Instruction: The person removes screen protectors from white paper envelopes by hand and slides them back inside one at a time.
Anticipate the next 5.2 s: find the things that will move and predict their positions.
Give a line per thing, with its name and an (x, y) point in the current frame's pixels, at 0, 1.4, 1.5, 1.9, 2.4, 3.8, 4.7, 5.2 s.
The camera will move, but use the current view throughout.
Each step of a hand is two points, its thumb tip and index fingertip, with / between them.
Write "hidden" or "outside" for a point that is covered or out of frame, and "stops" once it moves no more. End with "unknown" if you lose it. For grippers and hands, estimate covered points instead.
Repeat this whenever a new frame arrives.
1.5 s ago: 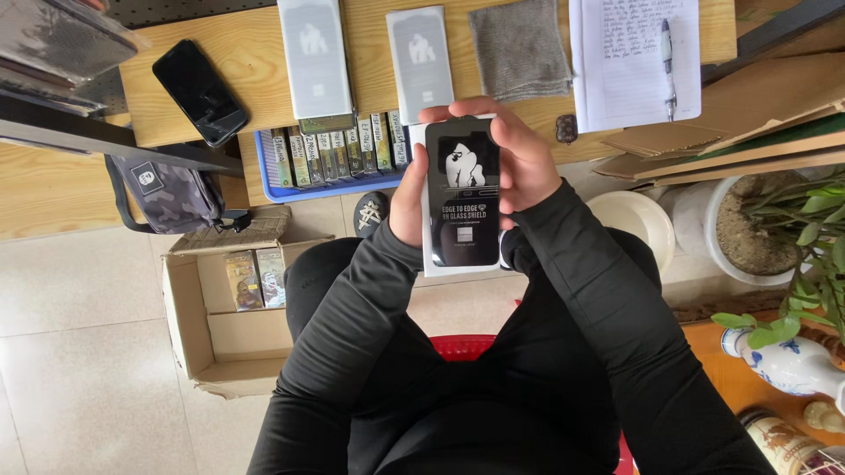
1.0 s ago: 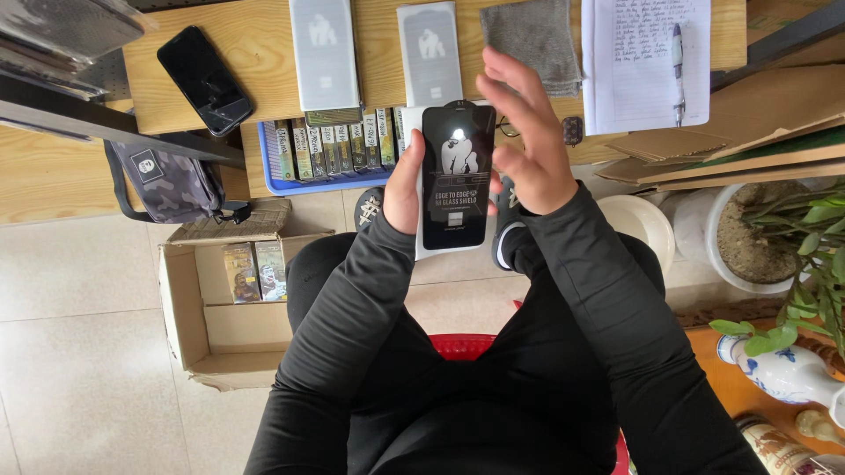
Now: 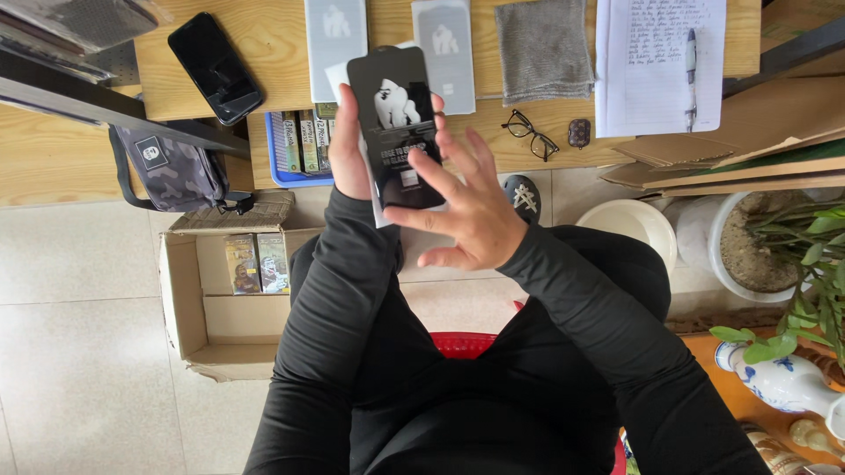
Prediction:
black glass screen protector: (397, 128) (457, 165) (463, 172) (464, 177) (459, 163) (362, 104) (368, 109) (400, 117)
white paper envelope: (370, 152) (427, 181) (433, 181) (436, 180) (428, 172) (346, 134) (351, 139) (380, 142)
left hand: (341, 86)/(423, 86) (432, 112)/(480, 106) (444, 121)/(491, 147) (453, 127)/(490, 111) (428, 122)/(492, 133) (297, 81)/(353, 39) (299, 81)/(327, 33) (351, 75)/(367, 37)
right hand: (422, 263)/(384, 214) (463, 194)/(442, 127) (478, 182)/(453, 115) (474, 191)/(462, 108) (490, 151)/(487, 79) (456, 222)/(422, 165) (451, 221)/(428, 159) (439, 249)/(405, 191)

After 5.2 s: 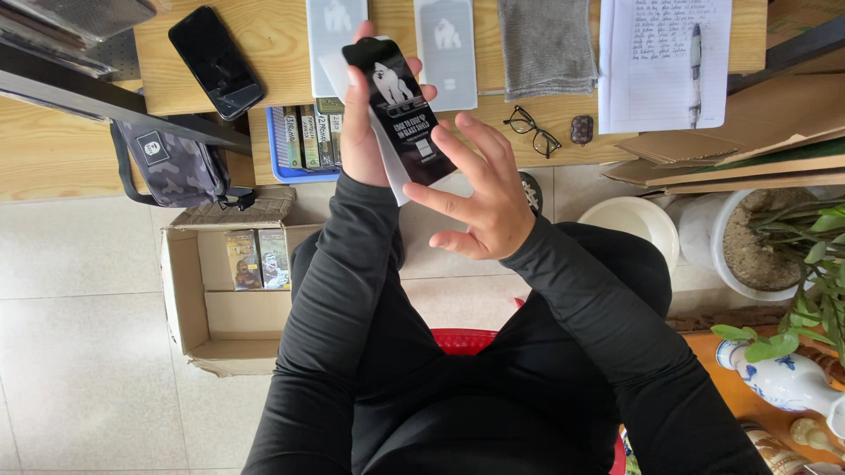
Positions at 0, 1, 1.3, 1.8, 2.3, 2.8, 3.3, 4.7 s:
black glass screen protector: (400, 112) (451, 147) (476, 171) (471, 151) (521, 135) (520, 141) (519, 135) (453, 118)
white paper envelope: (380, 137) (426, 150) (451, 168) (454, 144) (434, 139) (438, 139) (445, 128) (429, 176)
left hand: (351, 70)/(367, 31) (429, 108)/(457, 71) (484, 146)/(487, 92) (504, 156)/(462, 74) (432, 120)/(439, 57) (433, 105)/(453, 65) (468, 123)/(451, 70) (416, 115)/(472, 105)
right hand: (439, 245)/(405, 187) (460, 208)/(430, 155) (506, 169)/(468, 114) (491, 122)/(480, 76) (574, 78)/(509, 55) (586, 87)/(506, 66) (578, 79)/(505, 62) (519, 104)/(485, 82)

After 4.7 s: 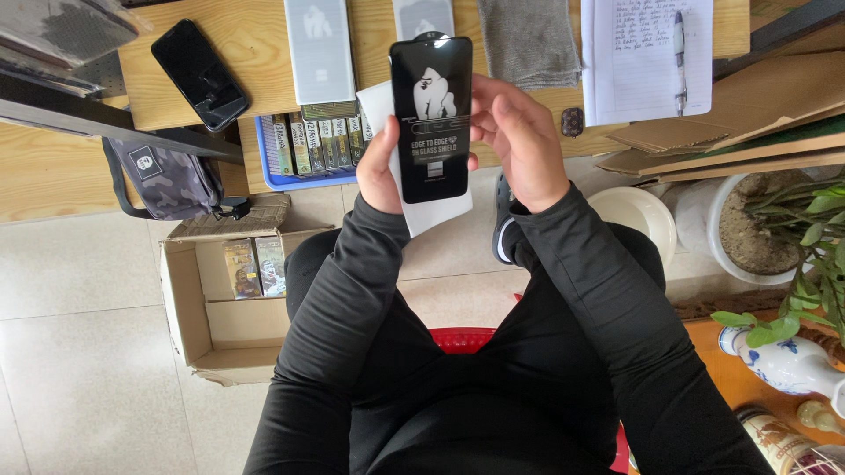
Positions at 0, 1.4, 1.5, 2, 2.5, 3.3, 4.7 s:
black glass screen protector: (432, 119) (429, 121) (426, 116) (417, 108) (457, 144) (450, 133) (561, 72)
white paper envelope: (412, 178) (412, 192) (410, 185) (402, 193) (416, 178) (414, 177) (447, 124)
left hand: (394, 118)/(451, 105) (380, 114)/(449, 101) (385, 111)/(445, 89) (374, 96)/(428, 83) (427, 117)/(476, 143) (421, 118)/(477, 125) (443, 127)/(445, 118)
right hand: (495, 102)/(463, 81) (473, 118)/(454, 117) (484, 110)/(468, 81) (419, 227)/(383, 173) (481, 155)/(461, 82) (481, 130)/(490, 51) (637, 45)/(608, 16)

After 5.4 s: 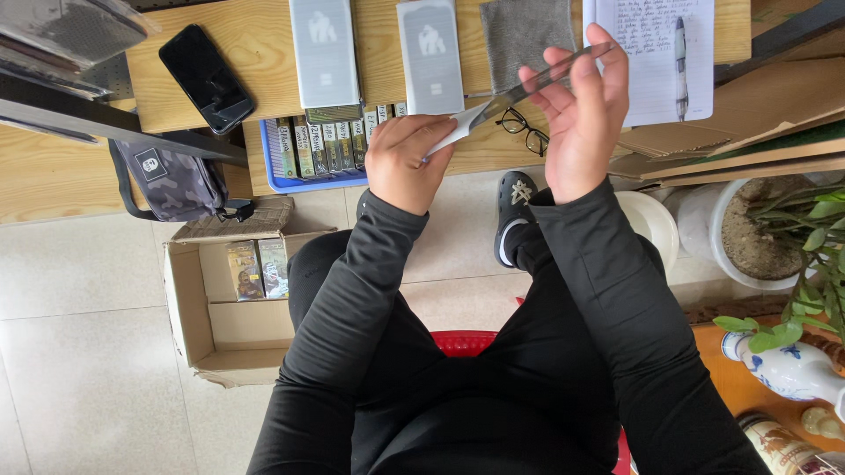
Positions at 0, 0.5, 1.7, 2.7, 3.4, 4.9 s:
black glass screen protector: (535, 83) (460, 100) hidden hidden hidden hidden
white paper envelope: (456, 129) (454, 155) (421, 121) (452, 174) (373, 121) (323, 38)
left hand: (446, 137)/(452, 123) (459, 130)/(453, 129) (342, 73)/(379, 76) (445, 116)/(446, 132) (305, 53)/(350, 64) (330, 62)/(303, 41)
right hand: (584, 60)/(588, 31) (466, 127)/(469, 87) (418, 186)/(416, 200) (471, 114)/(470, 135) (418, 182)/(426, 205) (435, 159)/(459, 173)

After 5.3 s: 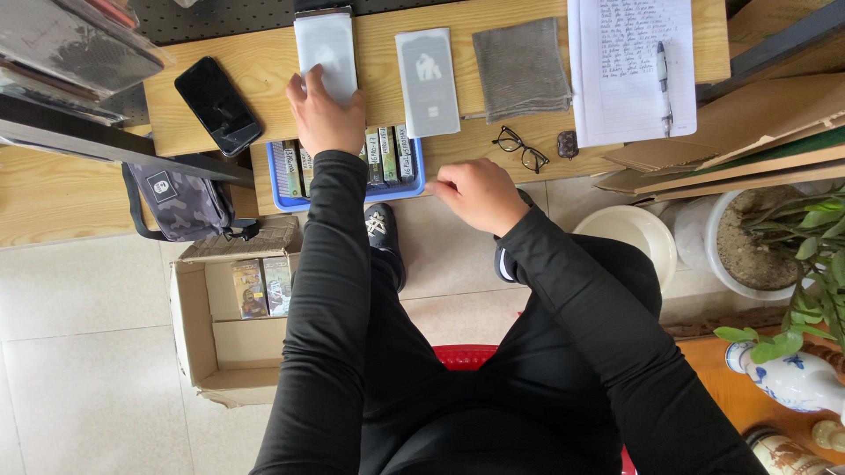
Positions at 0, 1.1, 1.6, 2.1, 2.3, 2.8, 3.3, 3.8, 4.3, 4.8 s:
white paper envelope with screen protector inside: (428, 83) (464, 75) (459, 79) (433, 88) (420, 89) (373, 138) (408, 154) (413, 157) (427, 139) (436, 106)
right hand: (428, 184)/(457, 196) (452, 112)/(471, 128) (440, 112)/(461, 127) (445, 120)/(455, 128) (442, 115)/(448, 131) (436, 180)/(436, 186) (421, 195)/(422, 205) (423, 194)/(424, 200) (438, 186)/(439, 187) (475, 200)/(507, 199)

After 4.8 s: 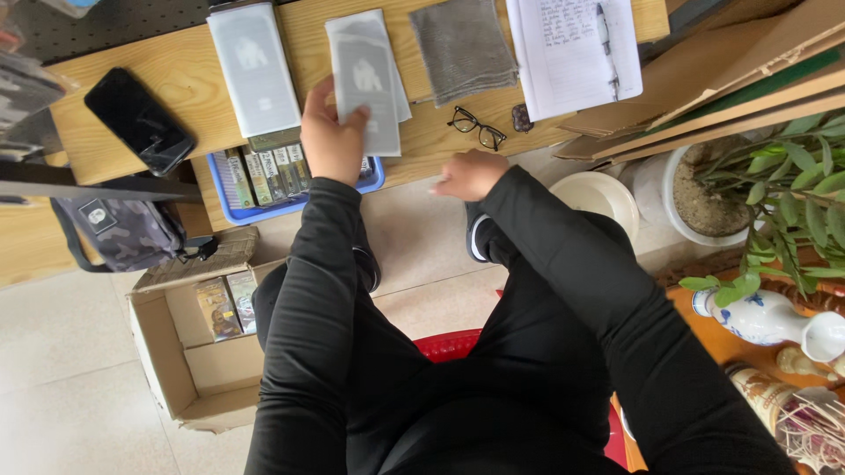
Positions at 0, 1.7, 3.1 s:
white paper envelope with screen protector inside: (366, 92) (302, 114) (302, 114)
small dark remote fob: (522, 117) hidden (461, 143)
left hand: (361, 109)/(335, 78) (217, 433)/(182, 437) (337, 156)/(337, 144)
right hand: (431, 185)/(463, 180) (287, 236)/(262, 213) (458, 147)/(472, 129)

